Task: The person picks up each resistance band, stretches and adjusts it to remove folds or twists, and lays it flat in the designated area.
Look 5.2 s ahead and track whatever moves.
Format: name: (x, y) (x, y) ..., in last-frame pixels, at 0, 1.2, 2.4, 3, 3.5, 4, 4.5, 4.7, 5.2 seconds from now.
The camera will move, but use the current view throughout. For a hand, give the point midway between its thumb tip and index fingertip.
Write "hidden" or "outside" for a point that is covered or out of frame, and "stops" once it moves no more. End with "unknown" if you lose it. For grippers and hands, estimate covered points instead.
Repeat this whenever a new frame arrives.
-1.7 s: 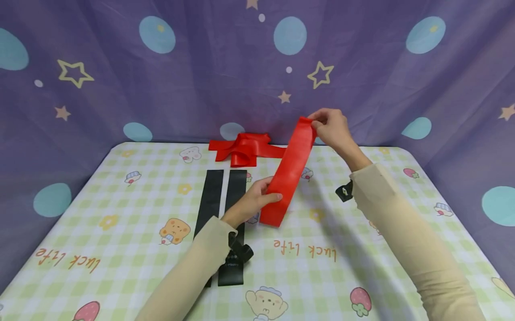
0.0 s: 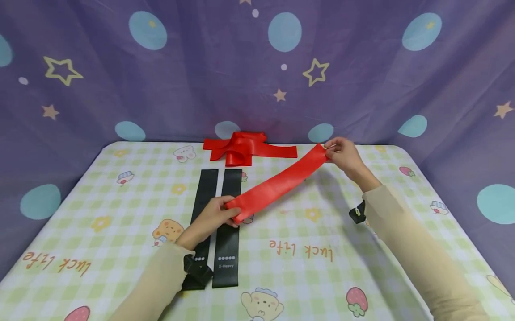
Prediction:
red resistance band: (278, 186) (277, 185) (280, 197) (274, 202) (271, 205) (261, 213) (256, 217) (254, 219) (254, 221)
left hand: (236, 208) (219, 198) (225, 208) (230, 230) (241, 251) (241, 273) (245, 281) (244, 282) (245, 286)
right hand: (321, 151) (323, 167) (321, 172) (304, 164) (288, 158) (267, 161) (253, 163) (249, 164) (249, 167)

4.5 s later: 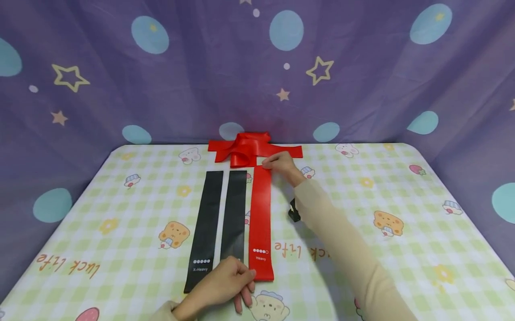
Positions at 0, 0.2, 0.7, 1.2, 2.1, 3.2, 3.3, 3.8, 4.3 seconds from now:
left hand: (250, 284) (249, 285) (250, 288) (251, 292) (248, 239) (260, 191) (262, 187) (269, 167) (261, 161)
right hand: (258, 164) (253, 165) (253, 168) (265, 159) (298, 153) (287, 160) (286, 160) (279, 159) (273, 167)

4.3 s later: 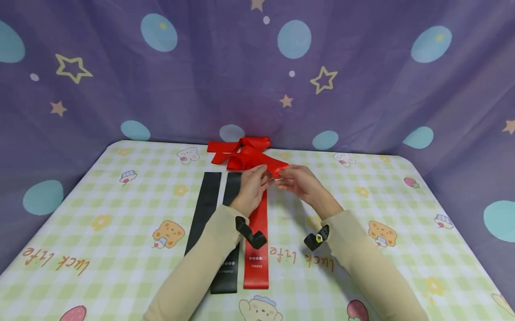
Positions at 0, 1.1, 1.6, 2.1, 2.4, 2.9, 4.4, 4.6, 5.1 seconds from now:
red resistance band: (257, 159) (274, 170) (275, 180) (272, 194) (272, 203) (270, 218) (275, 206) stops
left hand: (262, 165) (263, 160) (267, 161) (263, 162) (262, 162) (259, 162) (221, 167) (219, 171) (219, 184)
right hand: (274, 171) (275, 201) (273, 219) (270, 235) (267, 251) (266, 273) (320, 234) (325, 228) (330, 212)

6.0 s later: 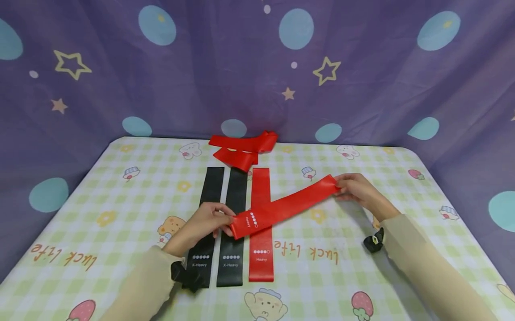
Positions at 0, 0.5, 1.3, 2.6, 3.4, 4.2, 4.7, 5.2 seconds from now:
red resistance band: (285, 208) (284, 209) (287, 216) (288, 221) (293, 222) stops
left hand: (228, 217) (235, 237) (265, 270) (277, 284) (268, 258) (236, 185) (239, 176) (233, 162)
right hand: (328, 183) (318, 171) (297, 162) (280, 164) (273, 159) (248, 158) (245, 162) (242, 150)

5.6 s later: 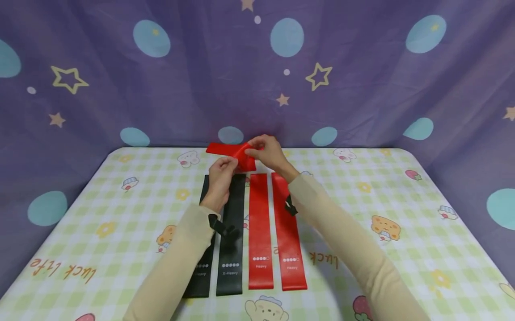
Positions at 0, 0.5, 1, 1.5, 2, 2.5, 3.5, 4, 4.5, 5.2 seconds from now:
red resistance band: (243, 155) (241, 150) (250, 142) (253, 148) (255, 158) (251, 168) (256, 208) (258, 217) (273, 221) (301, 219)
left hand: (231, 159) (232, 148) (237, 137) (240, 135) (239, 137) (233, 140) (240, 162) (243, 164) (257, 168) (282, 169)
right hand: (241, 148) (237, 143) (243, 130) (248, 134) (251, 163) (254, 189) (258, 243) (264, 270) (279, 274) (308, 268)

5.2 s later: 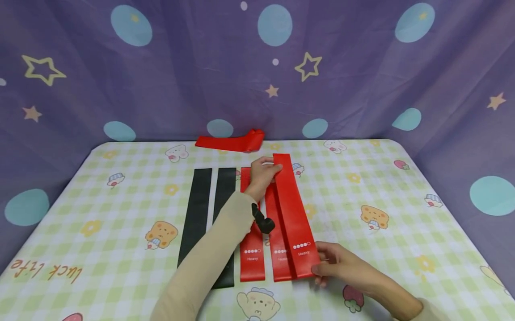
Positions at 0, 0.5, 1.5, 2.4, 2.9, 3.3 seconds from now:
red resistance band: (292, 212) (302, 214) (302, 219) stops
left hand: (273, 163) (286, 166) (272, 164) (260, 161) (248, 159) (240, 160)
right hand: (299, 261) (309, 265) (322, 272) (317, 249) (306, 228) (295, 206)

